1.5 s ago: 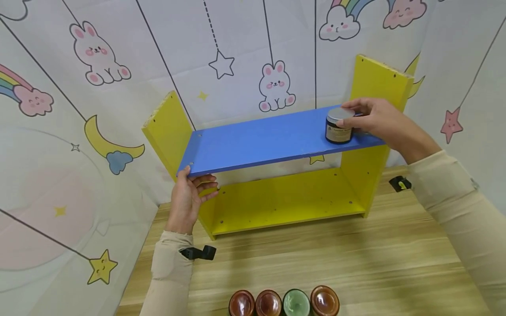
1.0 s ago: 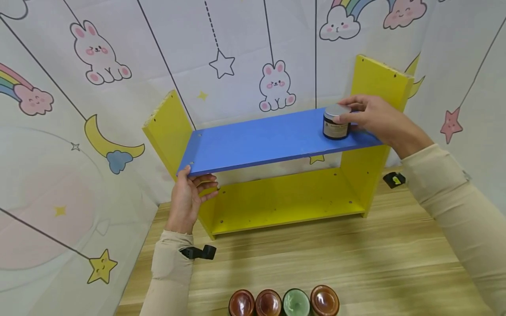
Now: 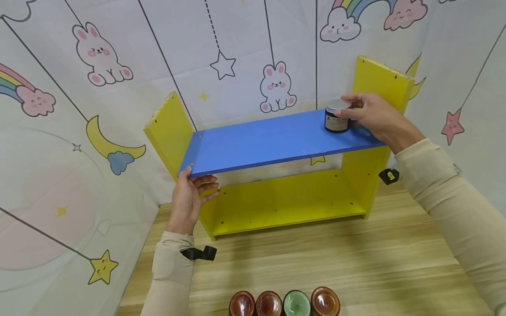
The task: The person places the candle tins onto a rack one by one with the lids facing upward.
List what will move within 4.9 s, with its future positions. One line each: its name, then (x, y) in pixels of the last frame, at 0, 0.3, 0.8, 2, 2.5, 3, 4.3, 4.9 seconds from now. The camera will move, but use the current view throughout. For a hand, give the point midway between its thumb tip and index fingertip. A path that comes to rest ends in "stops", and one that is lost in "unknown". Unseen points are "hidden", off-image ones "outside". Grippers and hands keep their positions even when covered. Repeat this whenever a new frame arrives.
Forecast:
right hand: (332, 104) (331, 103) (333, 102) (351, 126) (350, 152) (343, 188) (331, 235) (326, 251)

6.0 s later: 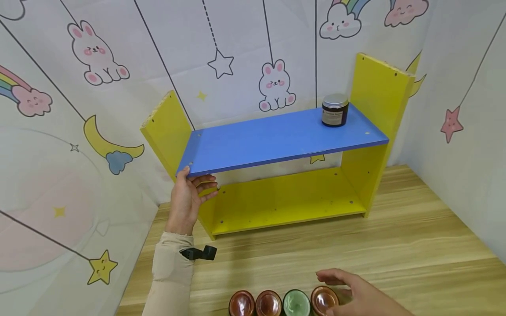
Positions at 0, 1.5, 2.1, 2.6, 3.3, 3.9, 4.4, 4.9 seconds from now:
right hand: (317, 286) (313, 296) (312, 298) (311, 298) (311, 298) (314, 297) (319, 293) (324, 293)

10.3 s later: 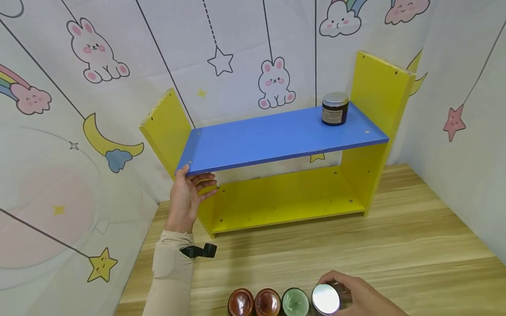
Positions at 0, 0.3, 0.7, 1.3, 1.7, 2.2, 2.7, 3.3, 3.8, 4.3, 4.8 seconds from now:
amber candle jar with silver lid: (327, 299) (327, 299) (325, 294) (324, 287) (323, 281) (322, 273) (321, 266) (320, 255) (320, 246) (319, 241) (318, 233)
right hand: (317, 297) (318, 294) (318, 288) (318, 278) (316, 272) (314, 265) (315, 257) (314, 247) (313, 237) (311, 232) (311, 224)

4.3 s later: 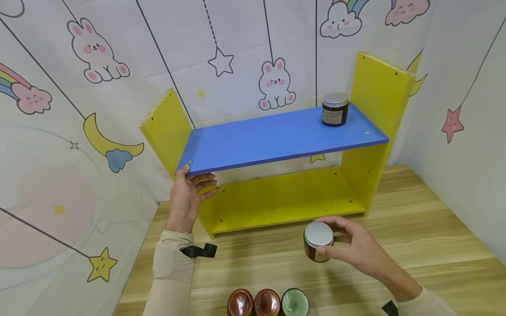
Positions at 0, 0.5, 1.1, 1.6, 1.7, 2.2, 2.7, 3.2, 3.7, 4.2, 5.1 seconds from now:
amber candle jar with silver lid: (319, 241) (318, 234) (316, 223) (314, 214) (314, 211) (315, 204) (314, 191) (313, 179) (311, 169) (309, 159) (304, 146)
right hand: (311, 233) (311, 225) (309, 214) (308, 204) (308, 203) (309, 195) (309, 182) (308, 171) (305, 161) (303, 149) (297, 139)

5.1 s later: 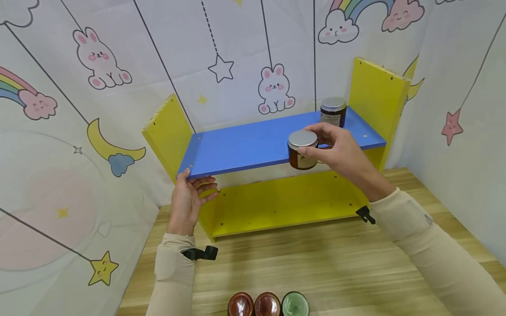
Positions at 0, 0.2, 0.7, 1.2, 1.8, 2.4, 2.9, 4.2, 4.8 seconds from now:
amber candle jar with silver lid: (303, 149) (301, 147) (299, 145) (300, 141) (297, 137) (298, 131) (297, 127) (297, 120) (296, 120)
right hand: (296, 142) (294, 141) (292, 136) (292, 133) (288, 128) (288, 122) (287, 118) (289, 110) (293, 114)

